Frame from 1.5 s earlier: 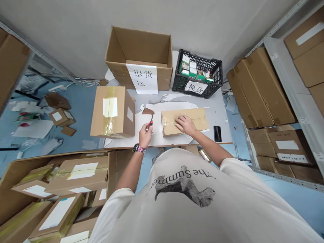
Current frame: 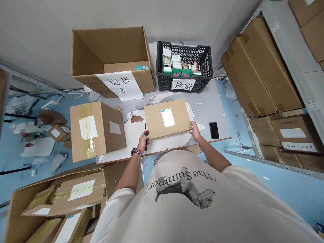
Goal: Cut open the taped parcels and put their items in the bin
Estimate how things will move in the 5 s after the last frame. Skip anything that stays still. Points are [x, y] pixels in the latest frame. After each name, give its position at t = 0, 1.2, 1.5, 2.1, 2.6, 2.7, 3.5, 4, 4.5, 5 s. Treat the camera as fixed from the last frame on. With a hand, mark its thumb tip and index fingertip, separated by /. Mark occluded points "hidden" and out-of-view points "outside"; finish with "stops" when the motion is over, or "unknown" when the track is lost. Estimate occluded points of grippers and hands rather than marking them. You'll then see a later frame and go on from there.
red and black utility knife: [147, 136] [145, 134] [146, 130] [149, 122] [164, 124] [161, 124] stops
right hand: [191, 122]/[188, 121] [186, 131]/[187, 124] [196, 128]/[194, 124] [156, 127]/[151, 118] [173, 127]/[164, 122] [170, 127]/[160, 122] [165, 124]/[157, 122] [165, 122]/[159, 122] [165, 123]/[161, 122] [166, 123]/[162, 122]

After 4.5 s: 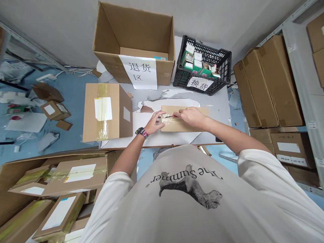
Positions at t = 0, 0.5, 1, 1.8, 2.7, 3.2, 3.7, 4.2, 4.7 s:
red and black utility knife: [177, 116] [177, 116] [178, 117] [182, 117] [178, 117] [177, 117] [176, 117] [180, 118] [188, 118]
right hand: [182, 117]/[176, 116] [183, 117]/[177, 116] [184, 118]/[178, 117] [188, 117]/[182, 117] [181, 118]/[178, 117] [181, 117]/[178, 117] [180, 116]/[178, 117] [184, 121]/[182, 118] [191, 119]/[187, 119]

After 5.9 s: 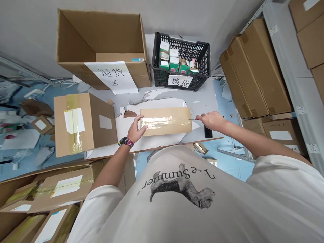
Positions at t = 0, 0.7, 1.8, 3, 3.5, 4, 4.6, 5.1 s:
red and black utility knife: [201, 120] [202, 121] [199, 123] [205, 121] [190, 117] [198, 123] [195, 124] [196, 120]
left hand: [146, 126]/[143, 116] [155, 124]/[154, 117] [186, 133]/[184, 122] [183, 123]/[185, 114] [182, 120]/[183, 109] stops
right hand: [205, 120]/[198, 119] [204, 122]/[199, 121] [200, 125]/[197, 125] [205, 124]/[202, 119] [184, 123]/[187, 115] [199, 124]/[195, 118] [196, 126]/[193, 120] [199, 123]/[196, 117]

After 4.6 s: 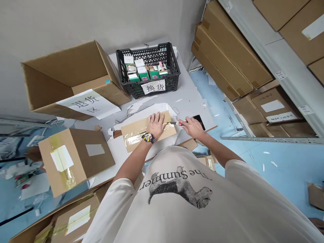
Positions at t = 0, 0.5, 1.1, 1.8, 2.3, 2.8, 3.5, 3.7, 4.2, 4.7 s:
red and black utility knife: [181, 124] [181, 119] [163, 119] [120, 146] [116, 147] [118, 150] [116, 151] [113, 152] [115, 154] [118, 154]
left hand: [166, 123]/[164, 114] [166, 123]/[164, 114] [164, 127]/[164, 122] [121, 145]/[125, 145] [118, 149]/[122, 147] [119, 152]/[125, 149] [113, 154]/[123, 147] [111, 157]/[120, 148] [117, 157]/[120, 149] [119, 158]/[121, 148]
right hand: [182, 126]/[178, 120] [184, 122]/[180, 117] [160, 123]/[164, 120] [138, 143]/[137, 136] [133, 144]/[139, 136] [135, 141]/[139, 136] [138, 136]/[136, 133] [139, 135]/[135, 130] stops

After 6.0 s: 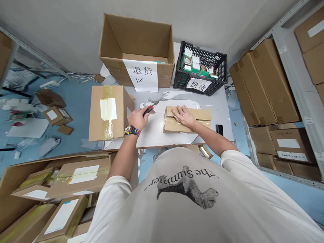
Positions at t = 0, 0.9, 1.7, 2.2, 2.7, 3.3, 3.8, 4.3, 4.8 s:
red and black utility knife: [149, 109] [152, 125] [159, 128] stops
left hand: [150, 116]/[150, 108] [149, 128]/[150, 126] [181, 128]/[181, 121] [182, 142]/[185, 136] [180, 131]/[178, 125] [176, 127]/[176, 124] [169, 123]/[168, 119] [166, 129]/[171, 107] [165, 130]/[172, 107]
right hand: [174, 117]/[171, 110] [203, 124]/[203, 119] [193, 115]/[193, 111] [194, 125]/[192, 116] [195, 124]/[194, 120] [195, 122]/[194, 119] [204, 121]/[200, 116] [199, 131]/[204, 111] [199, 115]/[202, 104]

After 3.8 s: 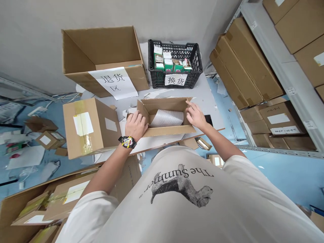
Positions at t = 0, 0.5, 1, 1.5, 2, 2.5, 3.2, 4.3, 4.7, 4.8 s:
left hand: [149, 124]/[148, 120] [150, 131]/[150, 108] [150, 132]/[152, 107] [149, 135]/[152, 110] [151, 138]/[151, 112] [155, 130]/[148, 108] [155, 125]/[145, 105] [157, 133]/[143, 109] stops
right hand: [185, 115]/[181, 111] [184, 126]/[185, 105] [181, 110]/[182, 99] [184, 109]/[182, 100] [183, 136]/[183, 112] [183, 117]/[187, 103] [179, 114]/[176, 103] [164, 124]/[160, 119] [163, 126]/[158, 127] [162, 125]/[157, 127]

